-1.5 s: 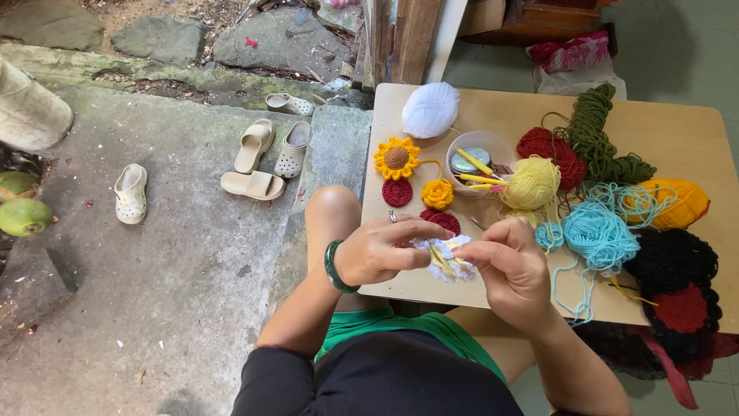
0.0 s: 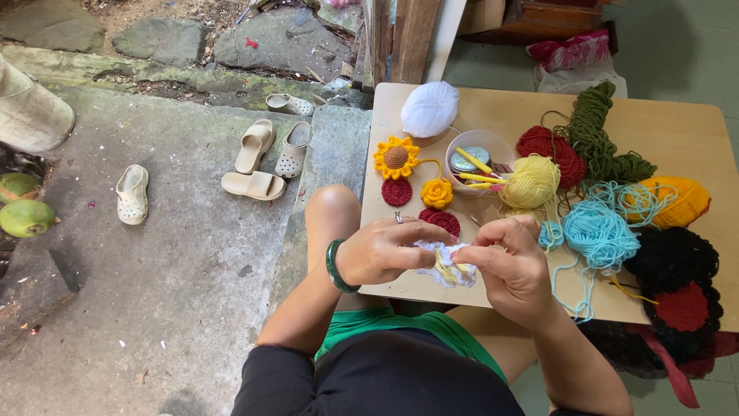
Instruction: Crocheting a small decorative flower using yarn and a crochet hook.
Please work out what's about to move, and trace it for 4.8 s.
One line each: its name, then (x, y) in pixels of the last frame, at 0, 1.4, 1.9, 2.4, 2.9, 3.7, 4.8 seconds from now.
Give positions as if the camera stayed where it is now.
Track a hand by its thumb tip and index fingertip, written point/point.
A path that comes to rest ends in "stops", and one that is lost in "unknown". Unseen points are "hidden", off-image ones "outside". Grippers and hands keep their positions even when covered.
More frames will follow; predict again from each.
white and yellow crochet flower: (448, 263) (448, 259) (449, 260) (446, 261) (444, 262) (443, 232) (383, 177)
metal needle threaded with yellow yarn: (449, 257) (453, 246) (454, 248) (450, 253) (447, 254) (464, 225) hidden
left hand: (432, 262)/(430, 266) (431, 244)/(433, 249) (431, 244)/(431, 252) (428, 245)/(432, 254) (429, 245)/(435, 255) (424, 237)/(430, 245) (378, 195)/(376, 204)
right hand: (476, 244)/(456, 261) (467, 238)/(457, 246) (469, 239)/(456, 248) (473, 241)/(455, 253) (472, 239)/(451, 252) (480, 238)/(476, 218) unknown

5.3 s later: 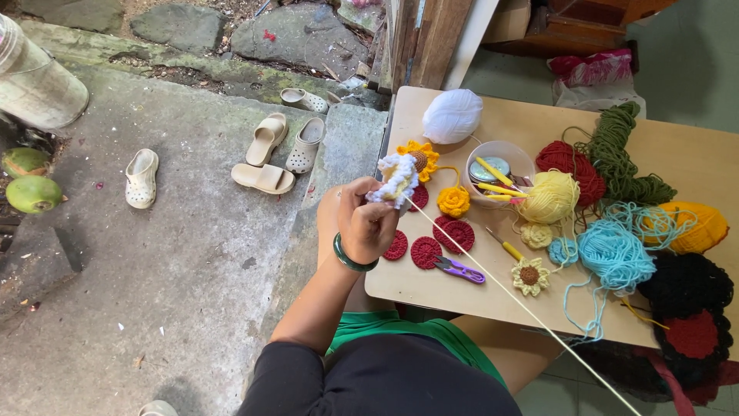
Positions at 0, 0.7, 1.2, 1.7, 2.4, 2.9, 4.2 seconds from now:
white and yellow crochet flower: (396, 180) (447, 220) stops
metal needle threaded with yellow yarn: hidden (477, 283) (449, 261) (449, 258) stops
left hand: (391, 198)/(385, 207) (420, 237)/(434, 225) (424, 241)/(433, 229) (429, 242)/(436, 231) (429, 243)/(435, 232) (423, 242)/(434, 231) (422, 247)/(435, 232)

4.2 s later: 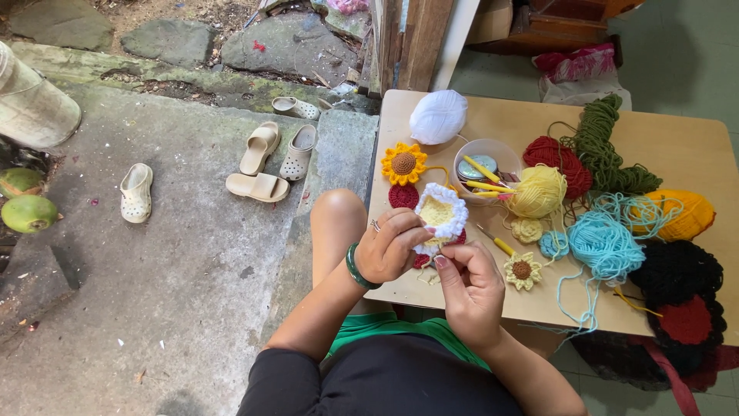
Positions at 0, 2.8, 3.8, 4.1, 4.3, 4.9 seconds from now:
white and yellow crochet flower: (440, 216) (449, 244) (439, 242) (434, 242) (433, 238) (426, 260)
metal needle threaded with yellow yarn: (440, 248) hidden hidden hidden (458, 248) (457, 273)
left hand: (415, 244)/(427, 228) (414, 241)/(440, 247) (424, 246)/(402, 217) (422, 244)/(396, 212) (423, 245)/(396, 209) (418, 262)/(421, 246)

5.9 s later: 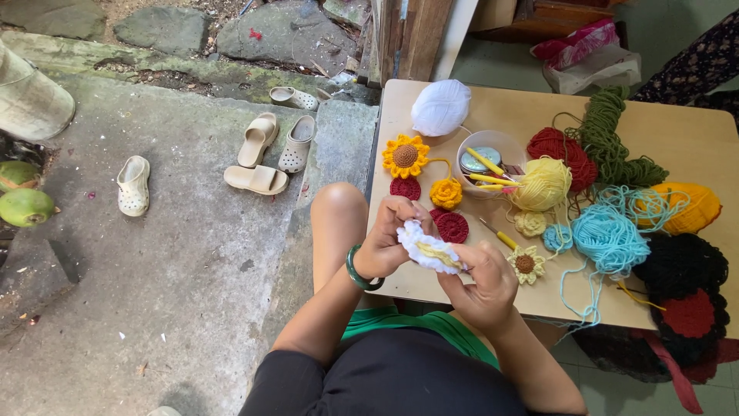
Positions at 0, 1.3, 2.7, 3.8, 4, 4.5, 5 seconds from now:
white and yellow crochet flower: (430, 248) (448, 240) (427, 237) (426, 245) stops
metal needle threaded with yellow yarn: (463, 269) (470, 271) (447, 238) (449, 246) (449, 248) (448, 252) (447, 254)
left hand: (424, 246)/(409, 217) (442, 254)/(448, 242) (428, 244)/(436, 226) (425, 253)/(430, 239) stops
right hand: (440, 260)/(452, 250) (446, 248)/(465, 259) (473, 237)/(455, 236) (474, 239)/(454, 240) (473, 240)/(455, 243) (476, 242)/(455, 249) (467, 239)/(452, 248)

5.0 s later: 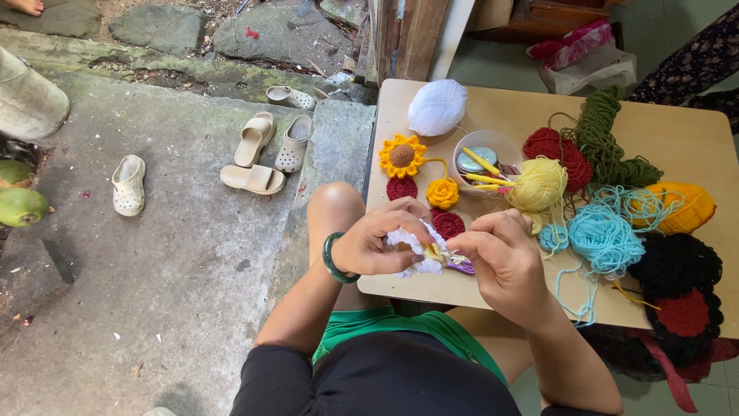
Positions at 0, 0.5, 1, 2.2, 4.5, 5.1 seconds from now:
white and yellow crochet flower: (421, 248) (420, 251) (421, 258) (426, 261) (402, 196) (402, 195)
left hand: (422, 255)/(430, 240) (421, 258)/(428, 243) (422, 260)/(432, 249) (420, 260)/(428, 262) (396, 204)/(392, 208) (398, 205)/(393, 209)
right hand: (464, 237)/(449, 246) (461, 242)/(448, 249) (472, 239)/(449, 256) (471, 244)/(451, 262) unknown

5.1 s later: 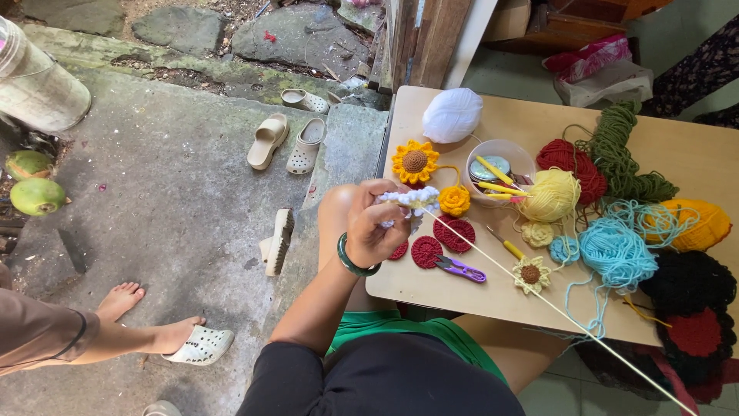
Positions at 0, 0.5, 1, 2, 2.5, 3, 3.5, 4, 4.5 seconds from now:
white and yellow crochet flower: (412, 201) (434, 217) (435, 219) (439, 221) (439, 225) (442, 226) (440, 227) (442, 226) (449, 222)
metal needle threaded with yellow yarn: hidden (469, 262) (443, 235) (445, 234) (445, 238) stops
left hand: (407, 211)/(403, 214) (426, 229)/(417, 220) (430, 227)/(419, 226) (432, 233)/(423, 229) (436, 241)/(422, 230) (439, 247)/(423, 236) (439, 248)/(423, 237) (435, 238)/(430, 220) (428, 236)/(434, 227)

